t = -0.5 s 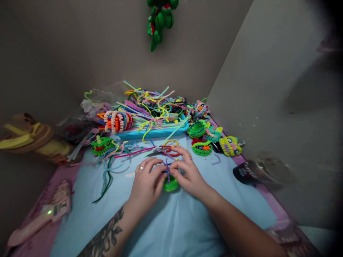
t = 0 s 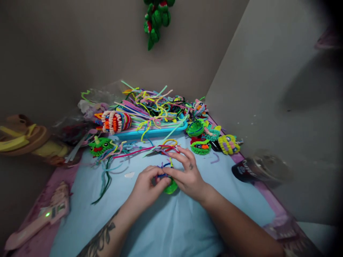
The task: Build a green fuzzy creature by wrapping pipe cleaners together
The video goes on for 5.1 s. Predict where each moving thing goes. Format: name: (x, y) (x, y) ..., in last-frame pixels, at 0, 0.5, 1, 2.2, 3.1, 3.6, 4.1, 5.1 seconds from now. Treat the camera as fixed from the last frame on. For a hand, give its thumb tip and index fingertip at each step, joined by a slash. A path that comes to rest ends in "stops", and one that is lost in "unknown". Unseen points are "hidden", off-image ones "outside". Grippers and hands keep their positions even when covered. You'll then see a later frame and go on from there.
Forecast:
green pipe cleaner dome with colored stems and blue ring: (170, 183) (167, 186) (166, 188) (165, 187) (166, 186) (164, 185) (164, 183) (164, 179)
lime green and pink pipe cleaner creature: (195, 128) (195, 128) (195, 128) (195, 128) (195, 128) (173, 156) (203, 126) (213, 126)
red and green pipe cleaner creature: (200, 146) (200, 146) (199, 146) (191, 146) stops
teal pipe cleaner creature: (212, 133) (212, 133) (212, 133) (194, 130) stops
left hand: (168, 178)/(167, 180) (169, 182)/(169, 184) (166, 179)/(165, 183) (164, 179)/(164, 184) (164, 177)/(163, 182) (163, 176)/(162, 182) (162, 175)/(161, 180) (162, 171)/(161, 175)
right hand: (171, 173)/(162, 173) (168, 176)/(168, 181) (207, 138)/(211, 127) (200, 139)/(210, 130) (198, 135)/(215, 129) (171, 171)/(170, 160) (212, 128)/(204, 129) (187, 163)/(183, 155)

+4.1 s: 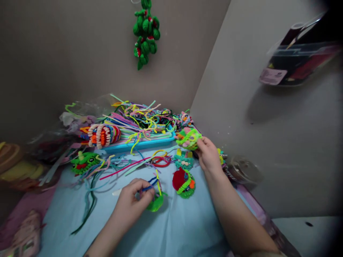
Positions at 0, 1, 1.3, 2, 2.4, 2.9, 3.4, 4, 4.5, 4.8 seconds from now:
green pipe cleaner dome with colored stems and blue ring: (156, 198) (155, 194) (156, 191) (157, 203) (158, 202) (156, 201) (163, 209) (167, 209) (157, 207) (158, 208)
lime green and pink pipe cleaner creature: (189, 138) (199, 139) stops
left hand: (153, 190)/(153, 196) (153, 186)/(153, 190) (153, 185)/(153, 189) (157, 190)/(156, 196) (156, 190)/(155, 198) (155, 188)/(154, 196) (159, 200)/(160, 207) (164, 206)/(164, 213) (158, 194)/(155, 202) (156, 195)/(156, 202)
right hand: (197, 139)/(191, 140) (178, 175)/(173, 166) (169, 176)/(165, 178) (159, 192)/(151, 189) (161, 188)/(159, 189) (159, 195)/(159, 189) (162, 186)/(162, 188) (163, 179)/(160, 179) (159, 189)/(154, 190) (160, 188)/(158, 194)

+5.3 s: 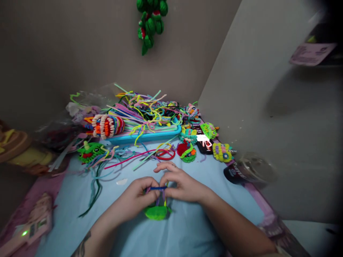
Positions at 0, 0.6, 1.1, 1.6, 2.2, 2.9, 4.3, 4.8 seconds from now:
green pipe cleaner dome with colored stems and blue ring: (158, 207) (160, 202) (159, 201) (160, 196) (159, 195) (158, 189) (158, 191) (155, 184)
left hand: (161, 192)/(158, 199) (160, 189)/(159, 196) (160, 187)/(157, 193) (159, 187)/(158, 193) (158, 186)/(159, 191) (149, 174)/(152, 182) (153, 176)/(152, 183) (146, 168)/(142, 157)
right hand: (161, 194)/(162, 192) (158, 182)/(166, 177) (163, 182)/(157, 181) (167, 186)/(161, 188) (160, 186)/(158, 181) (167, 170)/(159, 168) (163, 174)/(165, 182) (164, 173)/(164, 168)

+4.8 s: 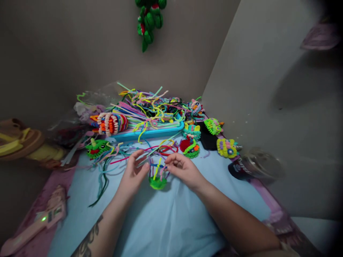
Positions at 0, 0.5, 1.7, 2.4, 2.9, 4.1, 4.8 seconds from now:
green pipe cleaner dome with colored stems and blue ring: (158, 178) (160, 184) (160, 180) (160, 176) (161, 173) (163, 185) (162, 171)
left hand: (148, 162)/(145, 153) (161, 175)/(160, 181) (158, 169)/(158, 175) (155, 171)/(159, 170) (158, 170)/(158, 170) (162, 177)/(165, 183) (161, 176)/(164, 175)
right hand: (166, 168)/(166, 163) (165, 176)/(164, 171) (165, 176)/(162, 180) (159, 172)/(159, 175) (163, 168)/(162, 171) (162, 167)/(164, 170) (167, 159)/(167, 163)

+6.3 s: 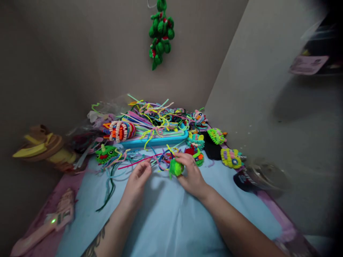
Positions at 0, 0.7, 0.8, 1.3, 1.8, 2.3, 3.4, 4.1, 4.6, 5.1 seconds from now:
green pipe cleaner dome with colored stems and blue ring: (174, 166) (172, 170) (173, 168) (156, 149) (163, 135) (164, 142) (162, 137) (159, 133) (156, 130) (161, 132)
left hand: (152, 166)/(153, 165) (160, 171)/(159, 173) (158, 169)/(158, 169) (149, 141)/(150, 140) (151, 131)/(147, 127) (158, 135)/(155, 145) (154, 132)/(153, 134) (148, 127)/(149, 132) (157, 136)/(160, 133) (157, 133)/(153, 127)
right hand: (178, 171)/(174, 160) (172, 177)/(170, 162) (174, 176)/(172, 159) (174, 149)/(167, 130) (162, 141)/(165, 125) (164, 144)/(162, 127) (161, 148)/(158, 127) (161, 148)/(161, 129) (169, 129)/(168, 136) (172, 129)/(170, 134)

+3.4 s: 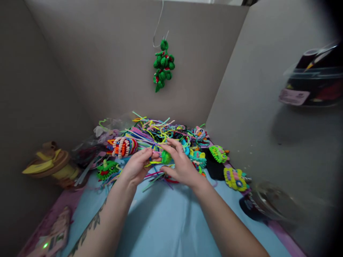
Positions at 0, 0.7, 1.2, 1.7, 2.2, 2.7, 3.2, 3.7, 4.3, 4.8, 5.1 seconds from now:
green pipe cleaner dome with colored stems and blue ring: (163, 156) (160, 153) (158, 149) (162, 151) (162, 151) (161, 152) (160, 153) (154, 154) (84, 181) (79, 189) (83, 188)
left hand: (155, 151)/(154, 153) (150, 146)/(151, 151) (159, 155)/(161, 151) (158, 152)/(155, 145) (159, 154)/(156, 149) (160, 156)/(153, 149) (164, 157)/(154, 150) (158, 158)/(145, 151) (73, 186)/(68, 183) (70, 192)/(71, 184) (74, 194)/(75, 185)
right hand: (162, 167)/(159, 147) (161, 168)/(162, 149) (169, 150)/(168, 156) (172, 149)/(170, 153) (166, 154)/(166, 156) (163, 158)/(170, 163) (165, 157)/(167, 162) unknown

